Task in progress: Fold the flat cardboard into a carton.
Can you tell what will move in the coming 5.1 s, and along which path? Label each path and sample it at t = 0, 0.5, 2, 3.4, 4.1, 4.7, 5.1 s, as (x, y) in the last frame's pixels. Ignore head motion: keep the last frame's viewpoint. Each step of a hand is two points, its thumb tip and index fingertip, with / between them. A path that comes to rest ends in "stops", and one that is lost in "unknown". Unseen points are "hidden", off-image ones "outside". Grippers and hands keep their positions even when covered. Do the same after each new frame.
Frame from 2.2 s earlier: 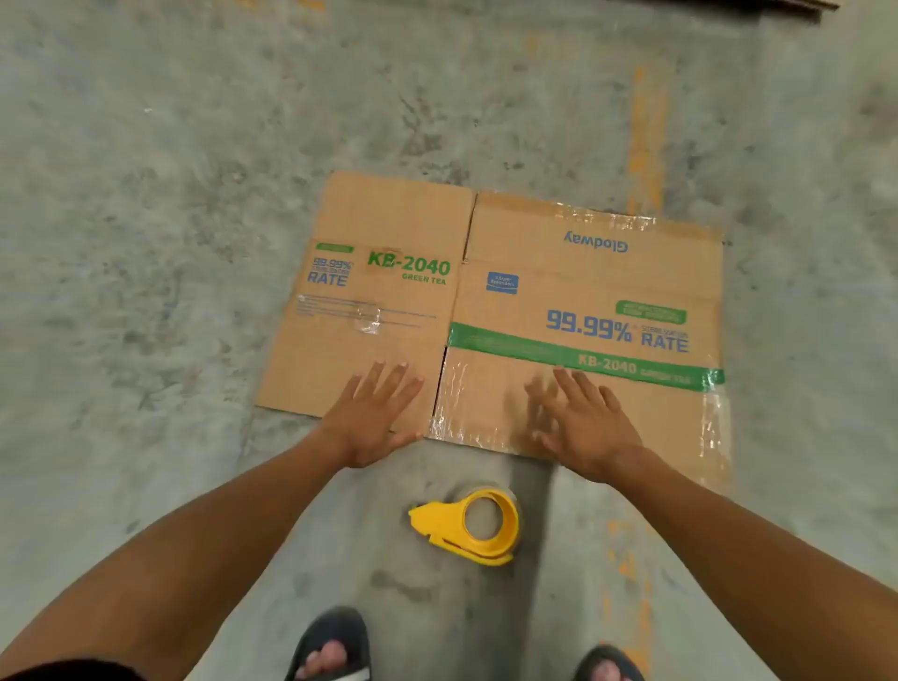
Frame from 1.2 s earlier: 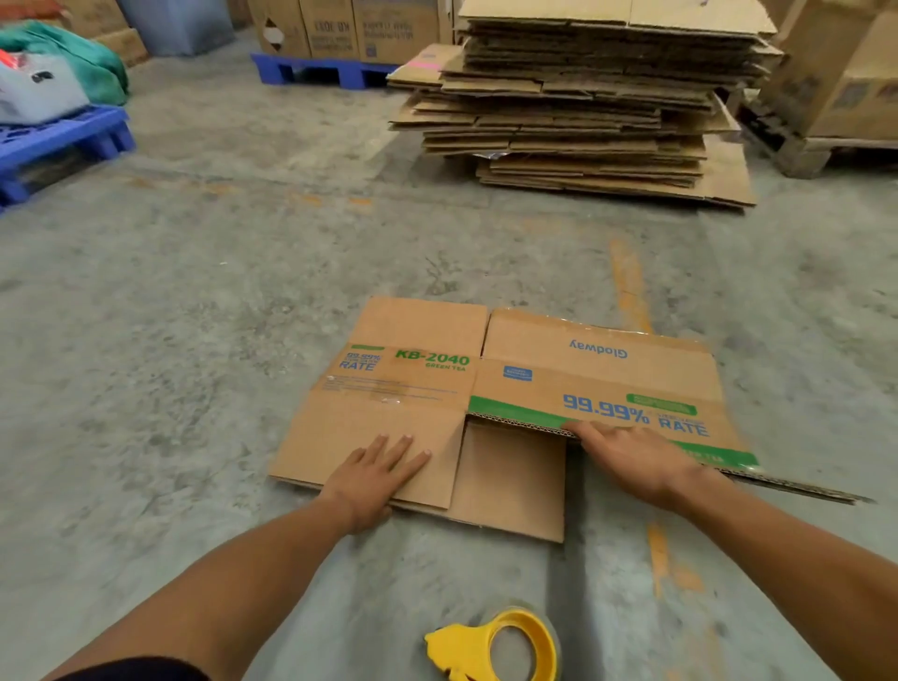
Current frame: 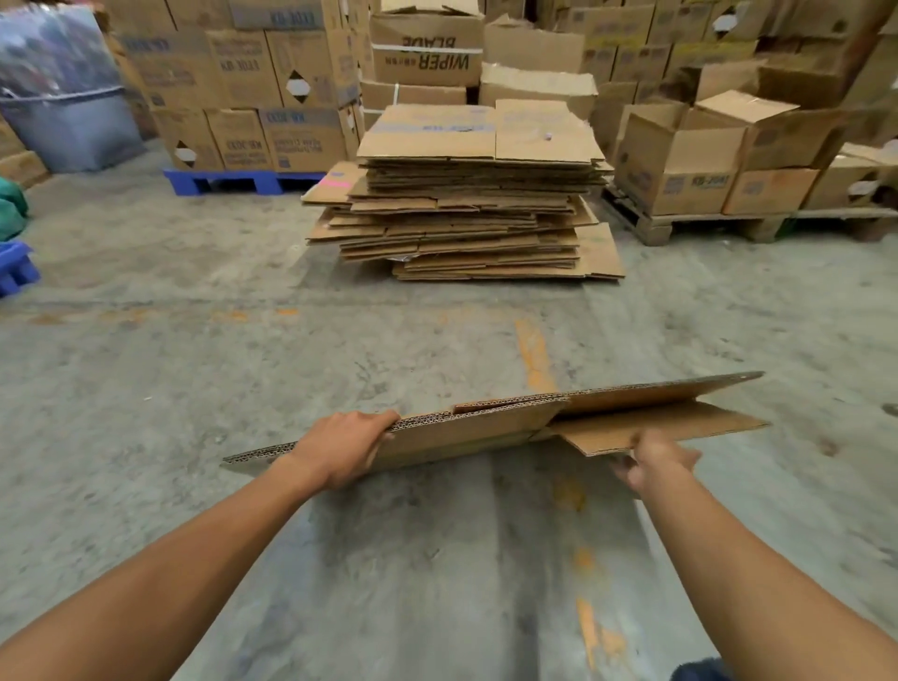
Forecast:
brown cardboard carton with green stripe: (505, 425) (492, 440) (474, 450) (439, 471) (444, 482) (453, 503) (443, 505)
left hand: (390, 431)/(386, 425) (378, 483)/(373, 447) (340, 396)/(362, 354) (312, 354)/(288, 322) (375, 495)/(358, 453) (370, 510)/(354, 466) (359, 571)/(375, 526)
right hand: (638, 449)/(671, 446) (618, 405)/(660, 367) (654, 378)/(659, 342) (555, 381)/(564, 332) (512, 420)/(519, 415) (453, 358)/(482, 357) (474, 448)/(490, 407)

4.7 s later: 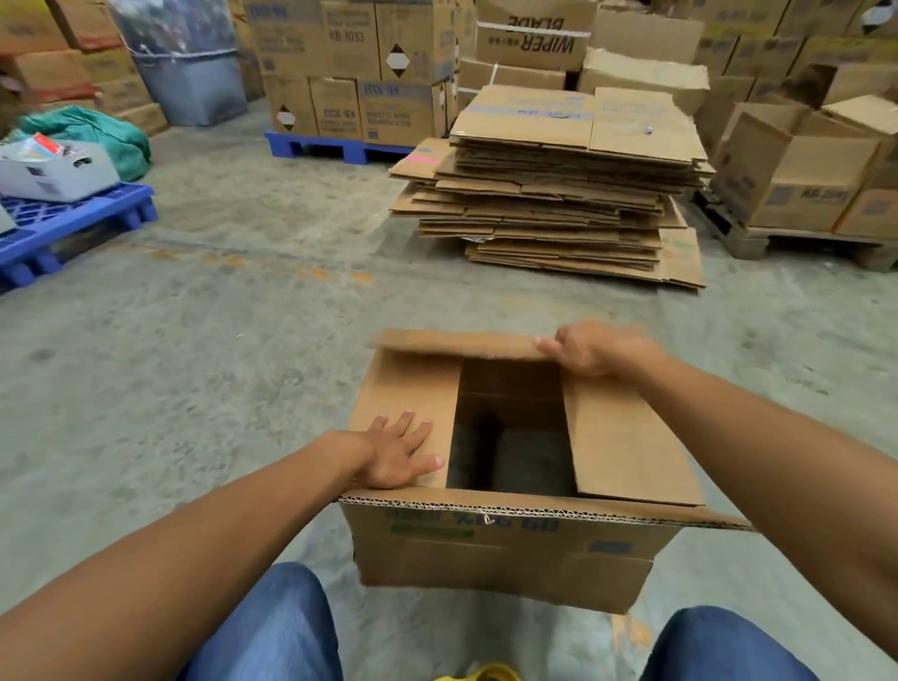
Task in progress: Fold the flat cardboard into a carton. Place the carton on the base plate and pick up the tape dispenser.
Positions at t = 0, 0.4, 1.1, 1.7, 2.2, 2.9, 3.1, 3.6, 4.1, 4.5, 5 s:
brown cardboard carton with green stripe: (512, 470) (507, 469) (509, 451) (479, 492) (530, 503) (496, 466) (472, 468) (519, 528) (509, 545) (511, 557) (507, 555)
yellow tape dispenser: (487, 674) (487, 674) (487, 674) (487, 674) (487, 674) (487, 674) (487, 674) (487, 674) (487, 674) (487, 674) outside
left hand: (443, 459)/(429, 420) (452, 496)/(452, 471) (416, 397)/(408, 367) (381, 410)/(373, 380) (435, 410)/(423, 381) (415, 377)/(405, 350) (396, 385)/(382, 353) (435, 460)/(419, 428) (424, 477)/(412, 442) (444, 497)/(435, 456) (444, 506)/(434, 461)
right hand: (534, 337)/(558, 342) (540, 424)/(558, 391) (596, 401)/(607, 376) (565, 434)/(580, 407) (624, 437)/(637, 411) (585, 414)/(603, 387) (558, 425)/(575, 398) (600, 484)/(608, 457) (597, 500)/(607, 471) (561, 487)/(564, 469) outside

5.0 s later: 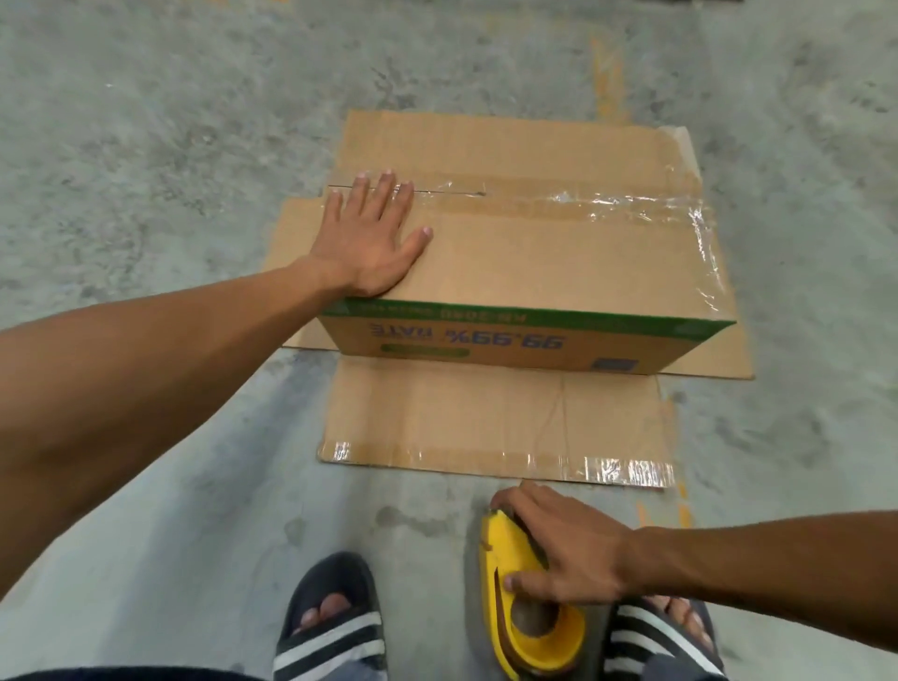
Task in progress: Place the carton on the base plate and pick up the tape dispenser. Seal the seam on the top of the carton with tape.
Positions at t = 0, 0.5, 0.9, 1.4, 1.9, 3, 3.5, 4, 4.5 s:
yellow tape dispenser: (525, 597) (508, 567) (490, 491) (523, 263) (615, 132) (654, 128) (658, 124) (658, 120) (618, 159)
left hand: (426, 229)/(405, 180) (426, 228)/(406, 181) (425, 227)/(405, 180) (404, 159)/(402, 158) (522, 20)/(539, 121) (617, 29)/(610, 85) (612, 70)/(609, 80) (570, 55)/(592, 108) (511, 168)/(518, 166)
right hand: (504, 575)/(492, 501) (499, 653)/(527, 624) (504, 524)/(489, 492) (524, 165)/(476, 183) outside/(607, 5) outside/(684, 20) outside/(670, 18) outside (680, 1)/(591, 56)

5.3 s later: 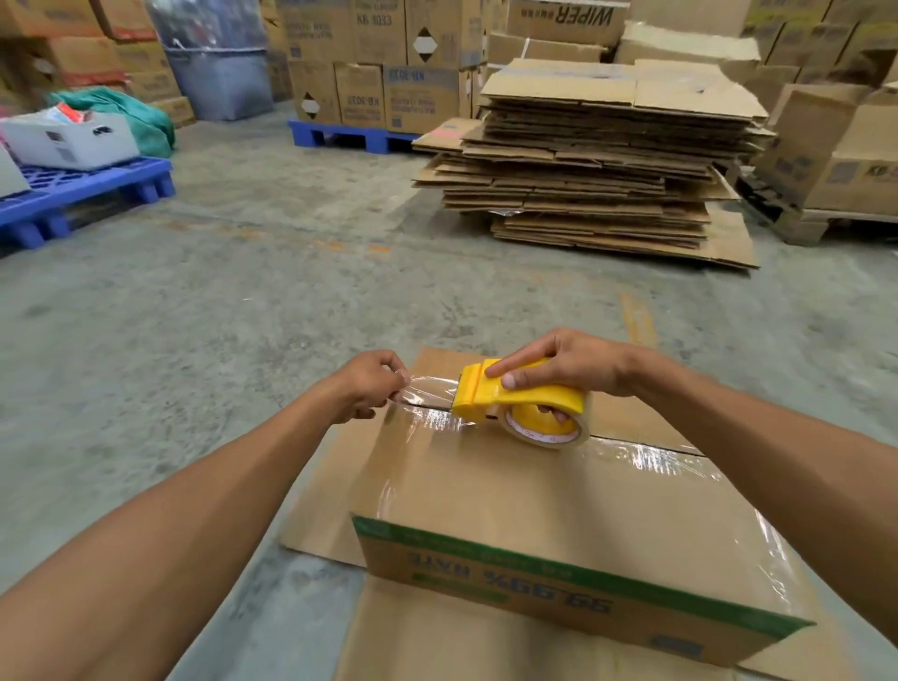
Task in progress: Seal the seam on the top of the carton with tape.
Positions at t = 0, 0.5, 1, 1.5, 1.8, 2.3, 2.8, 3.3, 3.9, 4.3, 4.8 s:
yellow tape dispenser: (526, 402) (499, 403) (495, 405) (492, 409) (490, 410) (489, 411) (492, 411) (494, 412) (617, 434) (630, 440) (550, 428)
left hand: (401, 375)/(406, 381) (391, 391)/(392, 395) (390, 386)/(391, 397) (390, 392)/(390, 403) (380, 415)/(381, 404) (343, 414)/(325, 410) (423, 425)/(406, 376) (436, 430)/(426, 383) (447, 438)/(432, 391) (521, 453)/(522, 405) (444, 442)/(460, 404)
right hand: (504, 381)/(486, 368) (478, 391)/(455, 384) (464, 388)/(446, 384) (461, 393)/(444, 389) (459, 395)/(442, 390) (459, 394)/(441, 389) (458, 392)/(442, 387) (458, 401)/(442, 392) (586, 427)/(558, 414) (595, 434)/(568, 421) (516, 426)/(494, 416)

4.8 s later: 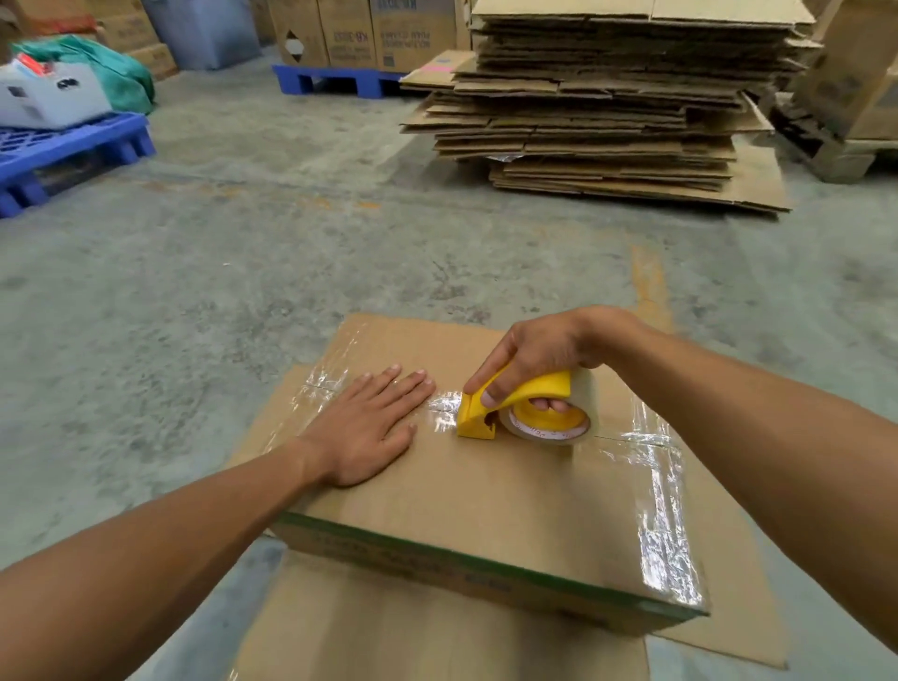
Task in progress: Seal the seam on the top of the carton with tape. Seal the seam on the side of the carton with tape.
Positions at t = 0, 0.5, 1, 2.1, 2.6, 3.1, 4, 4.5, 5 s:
yellow tape dispenser: (529, 404) (515, 407) (695, 437) (784, 470) outside (844, 442) (847, 318) (863, 336) (788, 399)
left hand: (413, 420)/(433, 376) (437, 418)/(441, 374) (451, 426)/(443, 374) (648, 475)/(644, 417) (703, 485)/(665, 481) (705, 505)/(649, 493) (667, 238)/(672, 314) (698, 276)/(708, 303) (601, 380)/(610, 365)
right hand: (489, 403)/(467, 391) (473, 400)/(456, 391) (658, 435)/(618, 418) (744, 457)/(734, 466) (873, 559)/(835, 549) (780, 404)/(758, 391) outside/(758, 202) outside/(765, 211) (800, 321)/(700, 304)

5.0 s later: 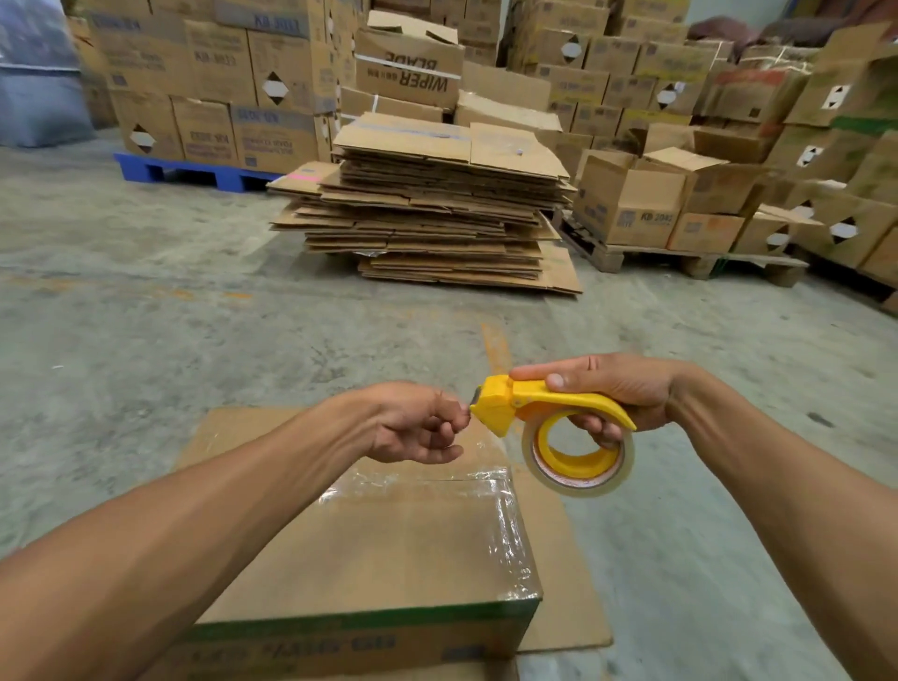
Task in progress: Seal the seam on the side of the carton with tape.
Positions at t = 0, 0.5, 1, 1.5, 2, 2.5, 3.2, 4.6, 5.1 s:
yellow tape dispenser: (557, 425) (617, 513) (510, 481) (503, 470) (501, 474) (500, 475) (502, 478) (528, 657) (528, 542)
left hand: (461, 432)/(464, 420) (471, 418)/(472, 418) (483, 390)/(483, 395) (482, 396)/(481, 401) (480, 399)/(482, 404) (479, 408)/(485, 412) (484, 380)/(492, 410) (505, 534)/(544, 524) (503, 463)/(530, 450)
right hand: (549, 381)/(509, 374) (598, 471)/(570, 453) (493, 435)/(495, 422) (482, 418)/(487, 412) (481, 426)/(486, 415) (480, 426)/(485, 416) (488, 429)/(493, 418) (512, 583)/(512, 556) (513, 493)/(517, 476)

